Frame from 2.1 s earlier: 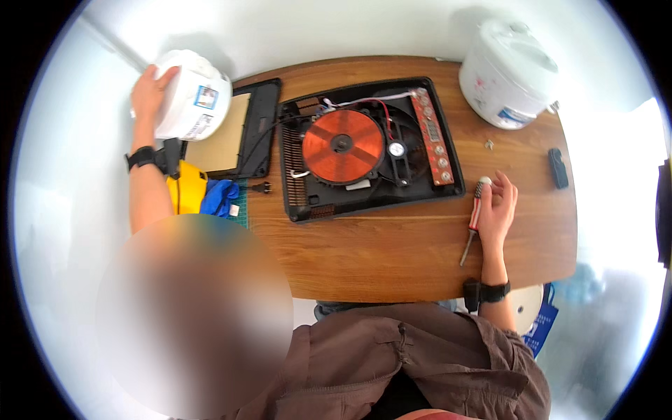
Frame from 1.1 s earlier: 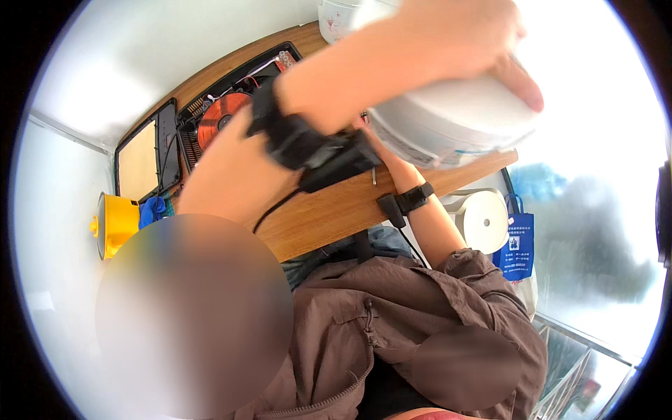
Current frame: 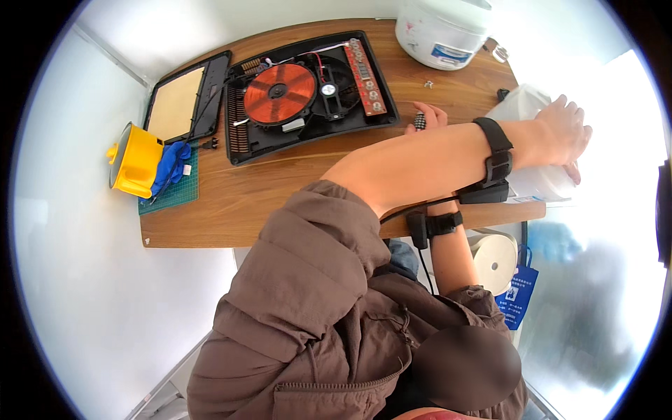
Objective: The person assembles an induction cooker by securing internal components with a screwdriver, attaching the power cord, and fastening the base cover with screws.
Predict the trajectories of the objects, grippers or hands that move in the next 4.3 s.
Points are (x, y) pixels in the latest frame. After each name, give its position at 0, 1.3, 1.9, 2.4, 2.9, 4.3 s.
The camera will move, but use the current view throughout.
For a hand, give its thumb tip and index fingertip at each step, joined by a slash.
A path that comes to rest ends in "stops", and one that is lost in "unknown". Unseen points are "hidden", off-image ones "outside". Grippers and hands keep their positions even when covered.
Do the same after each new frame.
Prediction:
white rice cooker: (533, 142) (429, 106) stops
yellow electric pot with lid: (135, 161) (135, 161) (135, 161) (138, 157) (133, 159) (120, 142)
induction cooker top panel: (186, 101) (189, 103) (193, 100) (193, 100) (196, 103) (166, 50)
left hand: (574, 183)/(575, 132) (236, 89)/(214, 82) (191, 93)/(174, 80) (136, 166)/(119, 159) (129, 178)/(117, 169) (105, 174)/(100, 168)
right hand: (415, 127)/(419, 105) (429, 129)/(431, 109) (428, 129)/(431, 110) (378, 87)/(375, 62) (236, 50)/(248, 45) outside

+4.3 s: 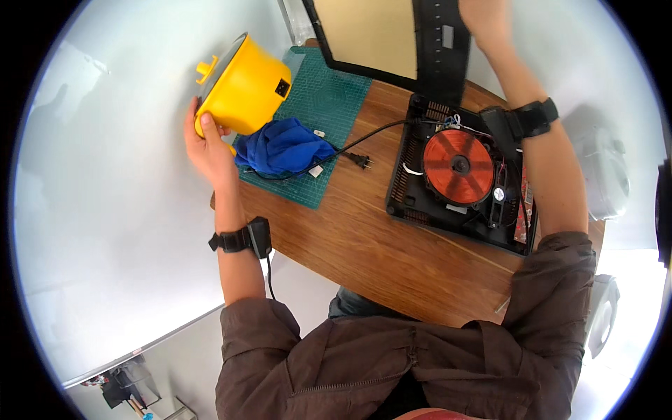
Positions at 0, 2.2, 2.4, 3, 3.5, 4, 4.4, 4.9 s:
yellow electric pot with lid: (245, 87) (344, 81) stops
induction cooker top panel: (388, 34) (559, 151) (553, 147) (524, 174) (505, 184) (479, 169) (471, 167) (470, 169)
left hand: (206, 113)/(201, 101) (396, 57)/(411, 76) (388, 63)/(402, 78) (390, 80)/(399, 57) (414, 71)/(432, 66) (408, 98)/(416, 81) (407, 99)/(411, 83) (405, 104)/(405, 84)

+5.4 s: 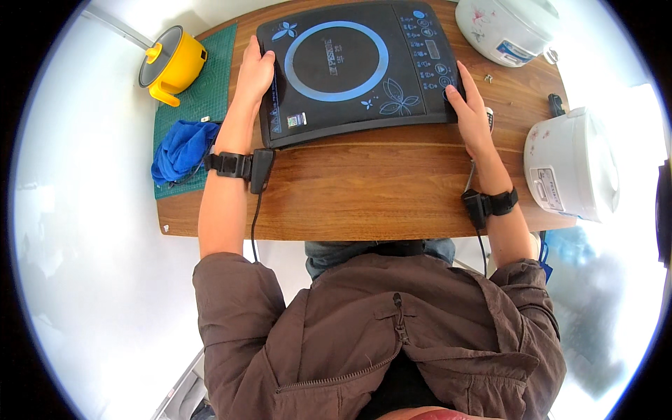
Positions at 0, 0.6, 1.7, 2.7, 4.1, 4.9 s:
induction cooker top panel: (354, 68) (355, 67) (351, 70) (329, 68) (350, 50) (362, 162)
black induction cooker base: hidden hidden hidden hidden (354, 77) (341, 127)
left hand: (269, 50)/(257, 35) (279, 42)/(266, 38) (259, 25)/(265, 29) (230, 44)/(227, 51) (235, 7)/(241, 17) (216, 182)/(225, 141)
right hand: (447, 84)/(456, 64) (448, 84)/(456, 64) (449, 77)/(451, 64) (416, 76)/(426, 54) (444, 57)/(437, 49) (450, 87)/(447, 63)

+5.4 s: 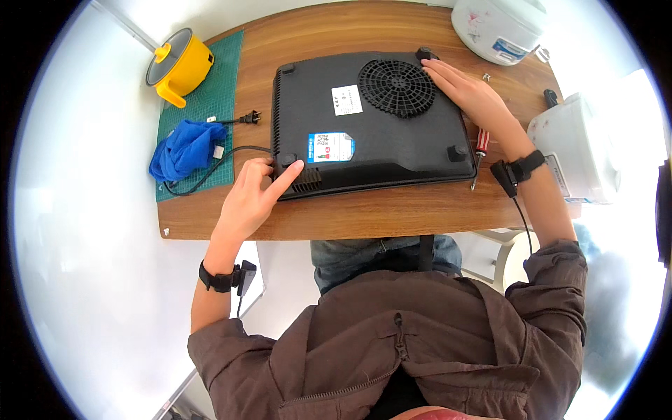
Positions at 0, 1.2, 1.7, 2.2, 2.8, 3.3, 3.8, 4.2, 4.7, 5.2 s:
black induction cooker base: (372, 123) (360, 114) (354, 112) (331, 115) (307, 119) (303, 129) (296, 128) (295, 129) stops
black power cord with plug: (218, 166) (218, 166) (218, 166) (218, 166) (209, 174) (212, 171) (213, 171) (213, 171) (205, 183) (205, 183)
left hand: (271, 189)/(300, 165) (264, 171)/(287, 140) (279, 165)/(275, 135) (304, 195)/(283, 141) (272, 145)/(267, 137) (275, 144)/(268, 137) (276, 144)/(269, 138) (276, 147)/(267, 142) (274, 165)/(266, 156) (276, 168)/(269, 158)
right hand: (452, 89)/(429, 69) (414, 85)/(421, 59) (422, 85)/(428, 59) (303, 130)/(271, 98) (308, 133)/(285, 116) (285, 116)/(281, 114) (283, 125)/(280, 123) (278, 122)/(278, 120) stops

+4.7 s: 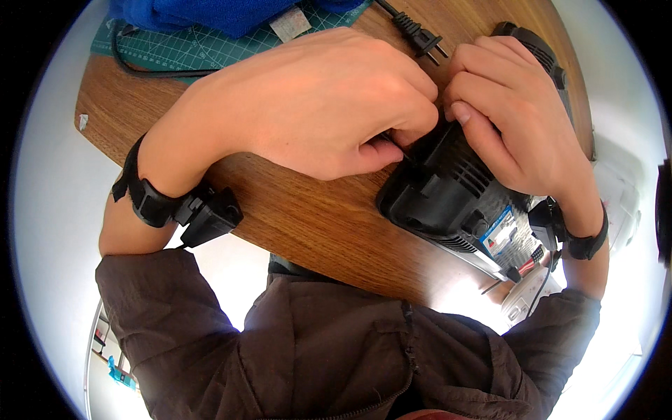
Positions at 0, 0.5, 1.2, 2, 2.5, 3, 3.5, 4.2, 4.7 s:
black induction cooker base: (476, 170) (476, 172) (475, 173) (478, 178) (483, 181) (489, 186) (492, 187) (509, 197) (513, 178)
black power cord with plug: (200, 72) (201, 76) (208, 78) (212, 87) (196, 88) (193, 91) (194, 88) (229, 93) (228, 91)
left hand: (374, 147)/(383, 130) (376, 158)/(389, 142) (380, 165)/(394, 145) (379, 167)/(395, 150) (378, 164)/(389, 151) (383, 163)/(392, 151) (384, 161)/(389, 149) (394, 185)/(409, 143) (388, 213)/(428, 134)
right hand: (470, 111)/(473, 110) (469, 115)/(473, 110) (471, 115)/(472, 109) (457, 109)/(458, 105) (461, 99)/(461, 88) (461, 87)/(472, 95) (462, 84)/(468, 89) (464, 71)/(467, 59) (519, 83)/(548, 50)

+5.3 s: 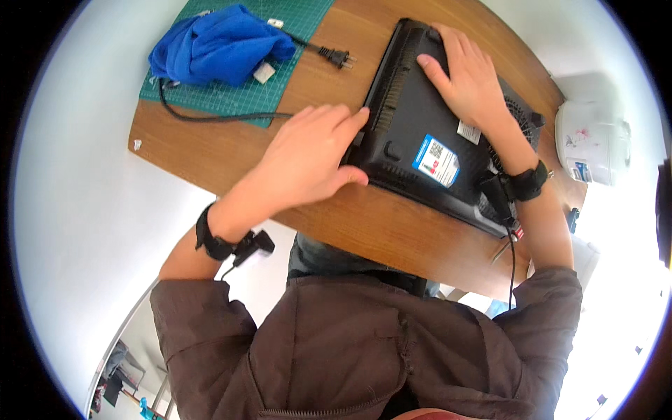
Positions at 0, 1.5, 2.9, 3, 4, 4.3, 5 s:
black induction cooker base: (446, 126) (451, 132) (467, 146) (464, 146) stops
black power cord with plug: (242, 117) (227, 120) (267, 127) stops
left hand: (358, 177)/(367, 111) (333, 138)/(336, 116) (424, 121)/(389, 59) (424, 120)/(389, 55) (403, 73)/(366, 28) (403, 71)/(365, 28) (349, 162)/(370, 69)
right hand: (424, 59)/(438, 30) (383, 129)/(380, 96) (559, 186)/(558, 160) (555, 192)/(554, 167) (486, 212)/(515, 189) (485, 209)/(517, 185) (467, 215)/(506, 185)

